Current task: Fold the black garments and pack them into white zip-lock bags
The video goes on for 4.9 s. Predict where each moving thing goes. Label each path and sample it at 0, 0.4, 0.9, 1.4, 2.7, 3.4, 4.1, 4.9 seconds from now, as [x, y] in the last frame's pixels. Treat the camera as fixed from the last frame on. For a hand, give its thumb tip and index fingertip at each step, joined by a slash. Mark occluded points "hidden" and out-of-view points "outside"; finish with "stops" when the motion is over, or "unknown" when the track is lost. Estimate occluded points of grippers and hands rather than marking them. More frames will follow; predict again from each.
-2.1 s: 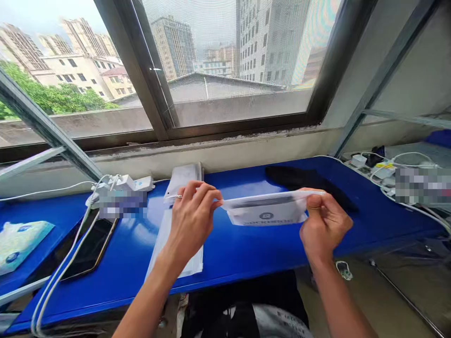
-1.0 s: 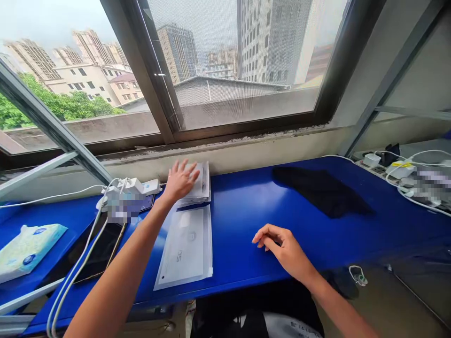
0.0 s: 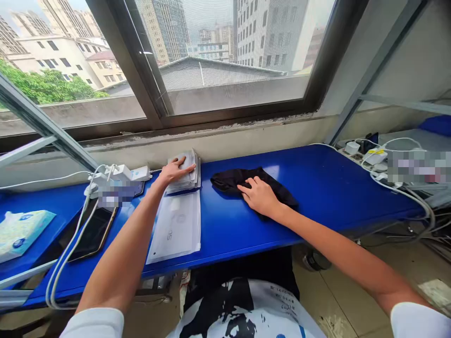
black garment: [250, 188] [249, 191] [256, 181] [275, 202] [244, 122] [242, 203] [243, 203] [246, 206]
left hand: [195, 165]/[184, 157] [192, 154]/[183, 146] [209, 175]/[225, 163] [192, 139]/[197, 137] [181, 129]/[185, 121] [236, 226]/[231, 209] [224, 175]/[226, 171] [232, 179]/[231, 182]
right hand: [244, 192]/[238, 186] [250, 186]/[247, 185] [262, 160]/[263, 157] [301, 140]/[287, 133] [303, 126]/[293, 126] [258, 210]/[251, 193] [256, 175]/[255, 173] [261, 176]/[261, 178]

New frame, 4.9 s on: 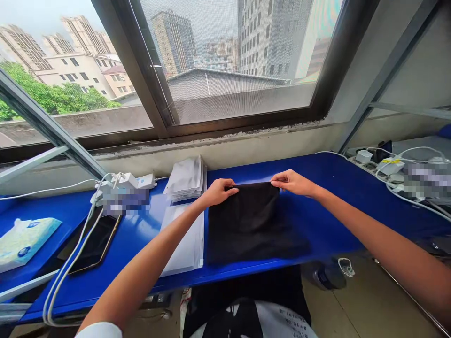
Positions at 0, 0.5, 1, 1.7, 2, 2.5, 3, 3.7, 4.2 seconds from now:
black garment: [252, 222] [259, 221] [263, 224] [263, 222] [261, 221] [270, 254] [259, 234] [250, 234] [258, 228]
left hand: [237, 190]/[236, 193] [230, 215]/[233, 212] [225, 245]/[237, 241] [239, 248]/[245, 245] [231, 239]/[249, 228] [220, 244]/[238, 234] [227, 228]/[233, 222] [215, 226]/[217, 228] [238, 222]/[244, 216]
right hand: [268, 187]/[267, 189] [290, 200]/[280, 203] [310, 211]/[295, 213] [308, 218]/[288, 209] [290, 237]/[274, 211] [308, 260]/[290, 255] [286, 219]/[280, 203] [269, 206]/[271, 206] [276, 219]/[271, 212]

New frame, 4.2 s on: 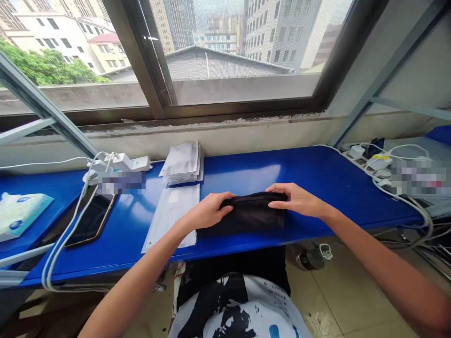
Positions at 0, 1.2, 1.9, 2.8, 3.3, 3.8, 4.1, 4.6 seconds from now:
black garment: [250, 211] [237, 229] [247, 209] [243, 207] [247, 208] [254, 216] [241, 238] [251, 215]
white zip-lock bag: [171, 215] [171, 215] [171, 215] [171, 215] [171, 215] [173, 217] [205, 203] [210, 217]
left hand: [232, 205]/[237, 200] [232, 223]/[218, 224] [240, 208]/[234, 193] [239, 212]/[232, 191] [228, 214]/[224, 199] [191, 218]/[197, 210] [208, 221]/[213, 202] [234, 244]/[249, 216]
right hand: [268, 203]/[264, 197] [251, 217]/[254, 207] [256, 199]/[266, 199] [245, 197]/[243, 192] [253, 188]/[247, 188] [255, 202]/[253, 197] [241, 218]/[231, 204] [238, 211]/[232, 200]

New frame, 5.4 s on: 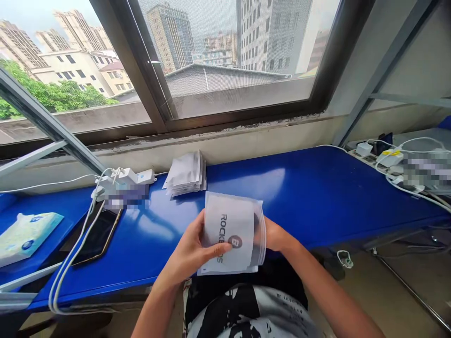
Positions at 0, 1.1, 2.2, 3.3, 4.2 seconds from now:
white zip-lock bag: [231, 234] [235, 218] [210, 209] [206, 203] [220, 204]
left hand: [232, 242]/[225, 211] [239, 229]/[225, 206] [214, 222]/[201, 206] [202, 215]/[196, 204] [212, 211]/[203, 195]
right hand: [235, 246]/[225, 222] [234, 203]/[231, 190] [234, 225]/[231, 237] [244, 211]/[243, 213] [263, 188]/[259, 193]

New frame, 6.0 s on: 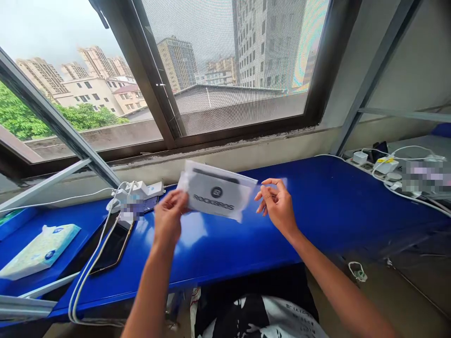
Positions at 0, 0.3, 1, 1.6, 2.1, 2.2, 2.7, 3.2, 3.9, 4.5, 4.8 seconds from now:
white zip-lock bag: [216, 192] [184, 177] [196, 183] [199, 183] [193, 178] [193, 178] [197, 177] stops
left hand: [190, 192]/[186, 190] [177, 152]/[174, 156] [210, 176]/[203, 168] [210, 176]/[202, 168] [181, 161]/[182, 167] [172, 167]/[181, 174] [184, 173]/[195, 174] [186, 175]/[187, 170] [235, 206]/[239, 207] [236, 208]/[235, 213] [237, 209]/[235, 215]
right hand: [261, 187]/[261, 187] [248, 223]/[244, 223] [250, 227]/[245, 230] [244, 229]/[239, 229] [245, 223]/[238, 222] [233, 204]/[229, 201] [208, 174]/[215, 174] [248, 175]/[243, 178] [248, 195]/[241, 196] [248, 192]/[242, 194] [248, 183]/[245, 186]

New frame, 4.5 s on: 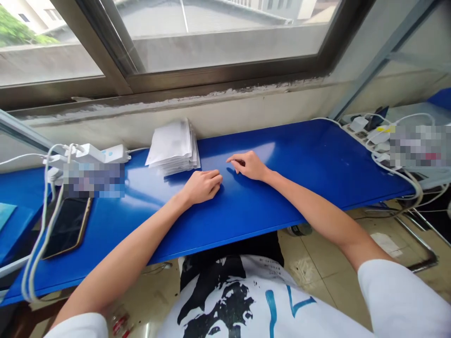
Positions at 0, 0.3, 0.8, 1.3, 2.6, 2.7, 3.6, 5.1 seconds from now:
white zip-lock bag: [170, 142] [170, 142] [170, 142] [170, 142] [170, 142] [170, 142] [170, 142] [225, 206]
left hand: [219, 183]/[218, 188] [219, 185]/[218, 190] [199, 172]/[200, 178] [90, 203]/[57, 210] unknown
right hand: [232, 165]/[226, 166] [234, 154]/[229, 157] [235, 157]/[231, 160] [234, 158]/[229, 162] [232, 161]/[227, 159] [231, 158]/[228, 157] [222, 153]/[227, 165] [208, 164]/[219, 173]

